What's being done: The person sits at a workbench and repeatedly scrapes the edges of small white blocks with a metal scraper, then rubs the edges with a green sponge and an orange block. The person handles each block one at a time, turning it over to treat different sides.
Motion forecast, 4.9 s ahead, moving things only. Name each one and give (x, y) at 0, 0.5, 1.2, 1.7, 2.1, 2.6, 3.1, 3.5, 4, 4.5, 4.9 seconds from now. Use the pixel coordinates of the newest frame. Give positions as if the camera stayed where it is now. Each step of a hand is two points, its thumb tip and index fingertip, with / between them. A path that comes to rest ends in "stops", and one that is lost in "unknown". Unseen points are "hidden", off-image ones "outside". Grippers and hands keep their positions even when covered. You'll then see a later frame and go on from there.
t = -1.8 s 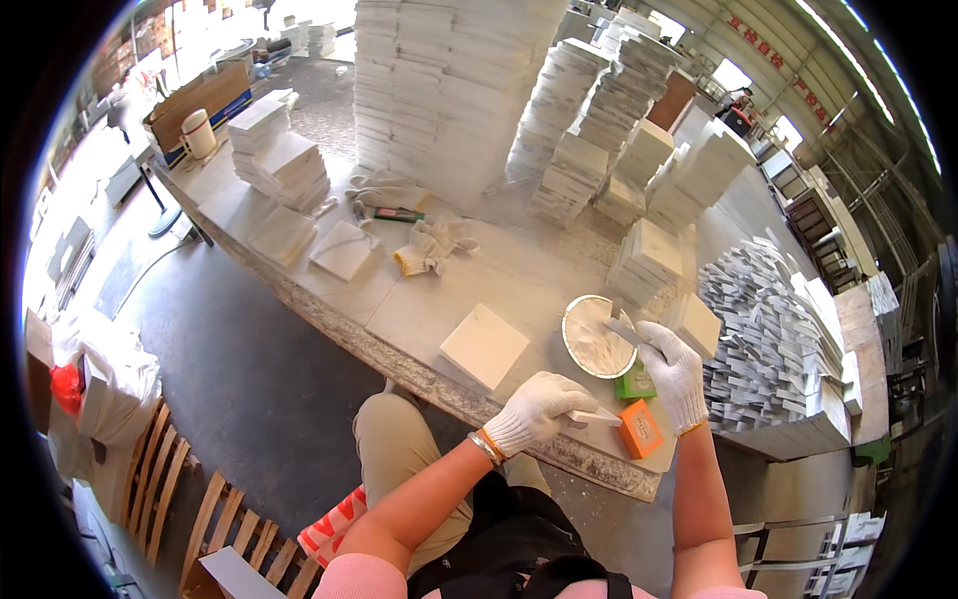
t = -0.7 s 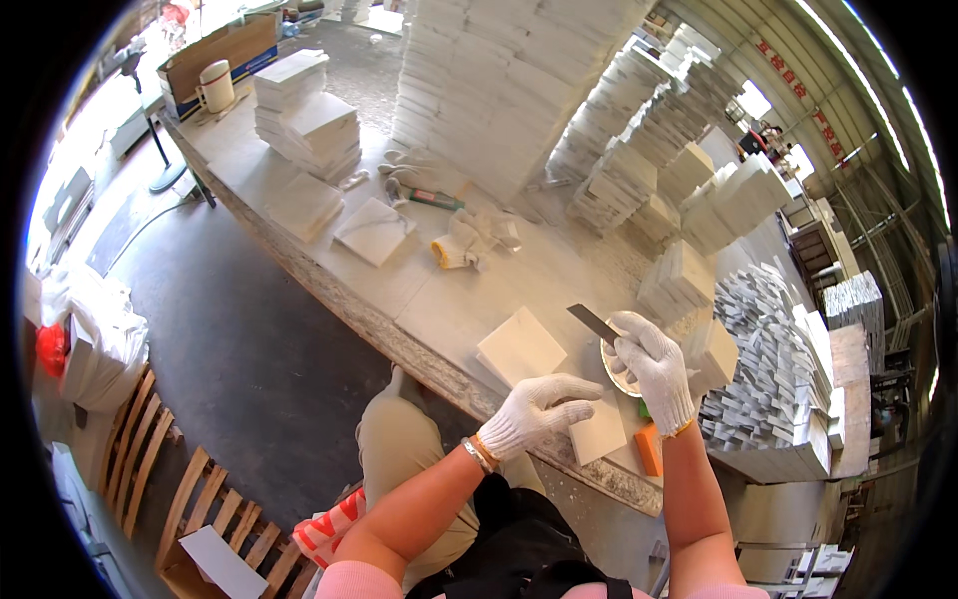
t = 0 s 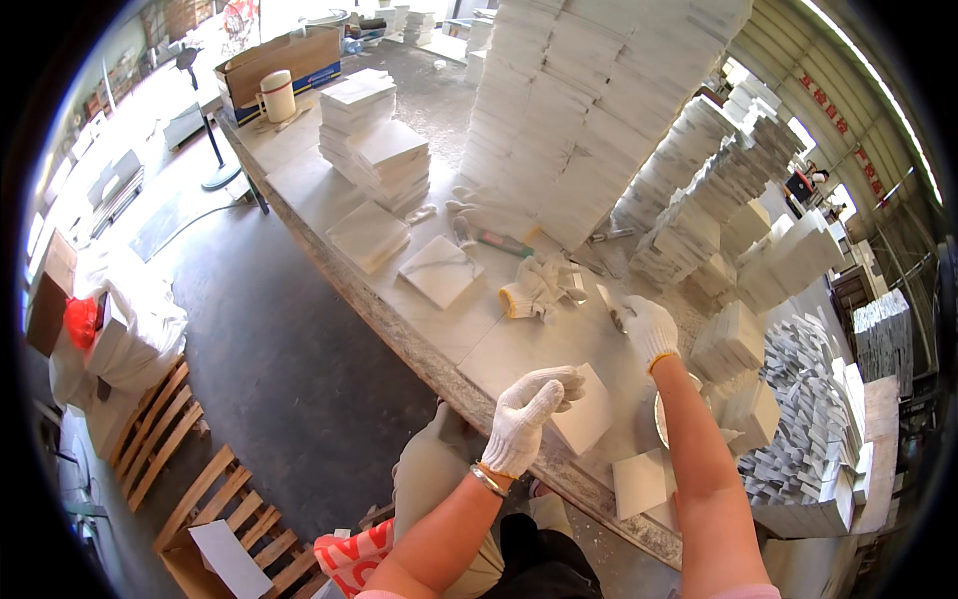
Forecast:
bunch of worn metal blades: (575, 285) (575, 285) (575, 285) (575, 285) (575, 285) (575, 285) (577, 266) (577, 261) (605, 277) (755, 354) (753, 538)
left hand: (558, 384)/(571, 372) (532, 380)/(546, 370) (509, 382)/(523, 373) unknown
right hand: (625, 308)/(626, 299) (524, 246)/(524, 238) (605, 259)/(606, 253) (605, 259)/(612, 262) (589, 269)/(599, 271) (594, 272)/(598, 271) (573, 275)/(586, 270) (579, 273)/(584, 270) (587, 268)/(595, 267) (743, 349)/(745, 341) (752, 531)/(749, 529)

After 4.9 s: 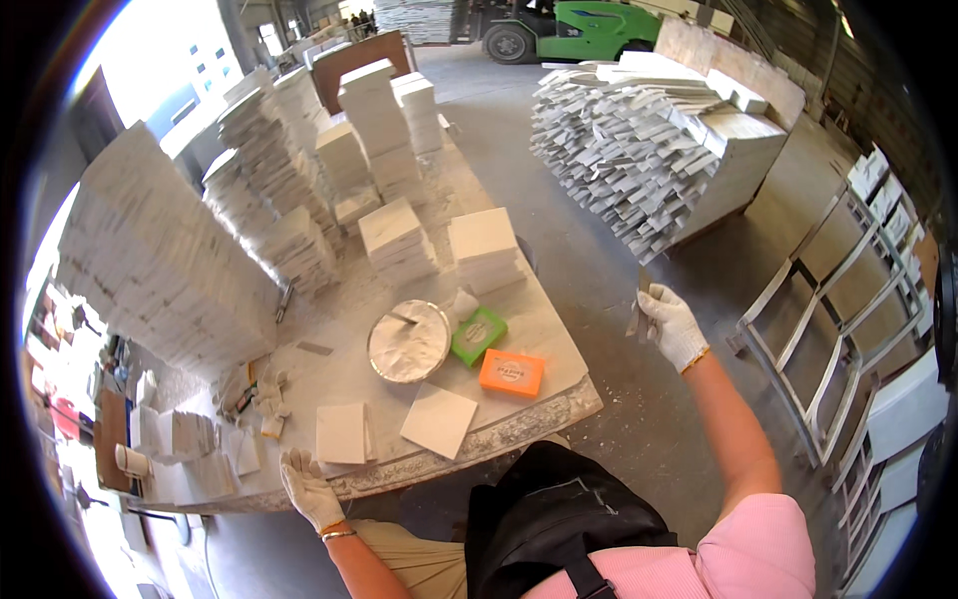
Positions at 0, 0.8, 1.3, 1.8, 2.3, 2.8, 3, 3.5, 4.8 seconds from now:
green blade case with red label: (248, 399) (248, 399) (248, 399) (248, 399) (256, 394) (233, 399) (267, 437) (376, 481) (485, 506)
left hand: (282, 469)/(282, 453) (274, 468)/(270, 458) (291, 453)/(296, 441) (295, 434)/(302, 421) (292, 445)/(301, 428) (289, 446)/(297, 429) (274, 463)/(293, 437) (357, 494)/(377, 467) (501, 513)/(497, 506)
right hand: (638, 296)/(637, 296) (554, 271)/(561, 277) (639, 208)/(633, 203) (262, 365)/(258, 357) (265, 391)/(262, 381) (242, 394)/(239, 385) (273, 427)/(268, 422) (380, 490)/(366, 473) (480, 489)/(491, 482)

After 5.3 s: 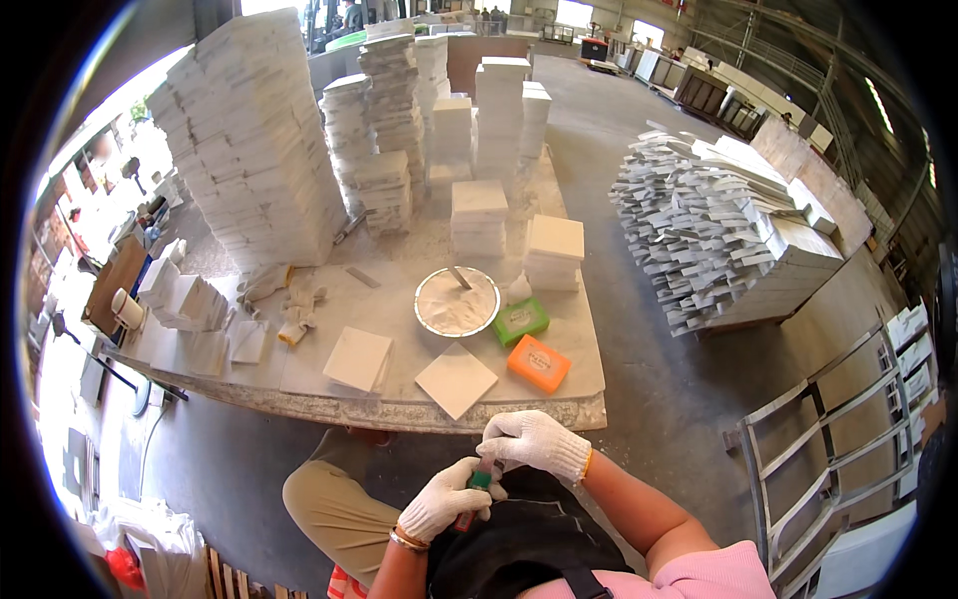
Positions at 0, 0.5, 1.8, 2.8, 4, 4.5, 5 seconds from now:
green blade case with red label: (473, 497) (470, 503) (472, 497) (446, 500) (458, 495) (434, 493) (445, 495)
dark steel blade: (488, 463) (487, 456) (491, 446) (443, 430) (459, 442) (421, 437) (446, 444)
dark steel blade: hidden hidden hidden hidden hidden (483, 467) (499, 479)
dark steel blade: hidden hidden hidden hidden (501, 467) (533, 440) (521, 437)
left hand: (491, 491)/(497, 477) (487, 475)/(498, 474) (491, 470)/(505, 464) (451, 456)/(471, 445) (483, 472)/(481, 454) (452, 470)/(447, 452) (470, 477)/(468, 459)
right hand: (484, 446)/(489, 452) (490, 438)/(496, 444) (499, 420)/(512, 429) (532, 474)/(527, 455) (514, 478)/(526, 470) (548, 446)/(552, 443) (539, 443)/(540, 437)

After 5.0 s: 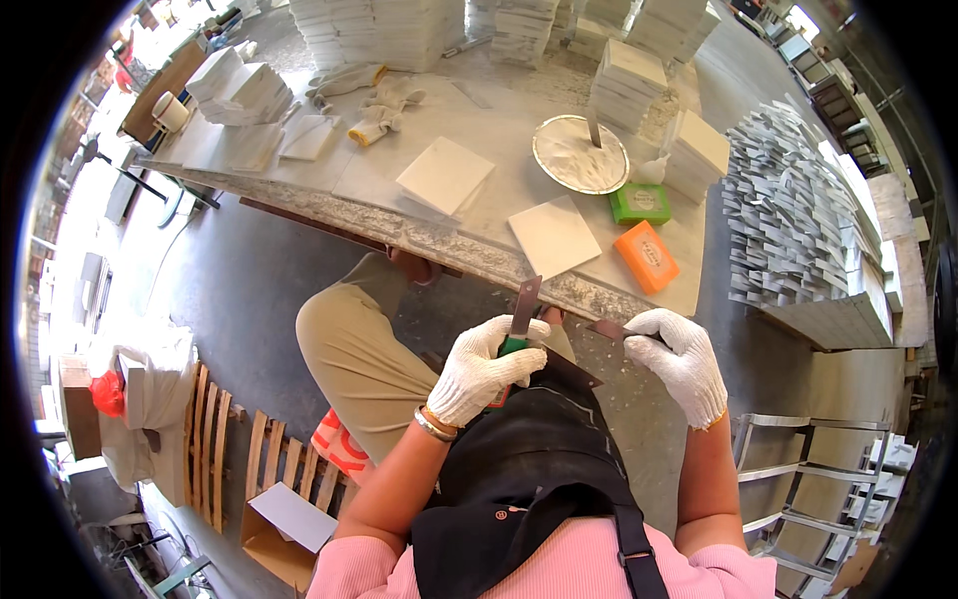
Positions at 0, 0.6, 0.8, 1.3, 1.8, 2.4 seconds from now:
green blade case with red label: (506, 368) (519, 370) (524, 370) (529, 367) (537, 372) (517, 367)
dark steel blade: (525, 307) (546, 316) (551, 321) (551, 331) (543, 327) (535, 322)
dark steel blade: (570, 370) (581, 384) (584, 389) (580, 399) (583, 413) (582, 383)
dark steel blade: (614, 331) (570, 328) (563, 341) (558, 345) hidden hidden
left hand: (541, 356)/(541, 333) (556, 368)/(551, 358) (561, 372)/(557, 358) (561, 378)/(556, 363) (570, 391)/(572, 361) (556, 363)/(561, 334)
right hand: (631, 347)/(633, 340) (599, 332)/(587, 319) (593, 338)/(579, 326) (583, 344)/(571, 332) (546, 342)/(543, 306) (613, 339)/(606, 302)

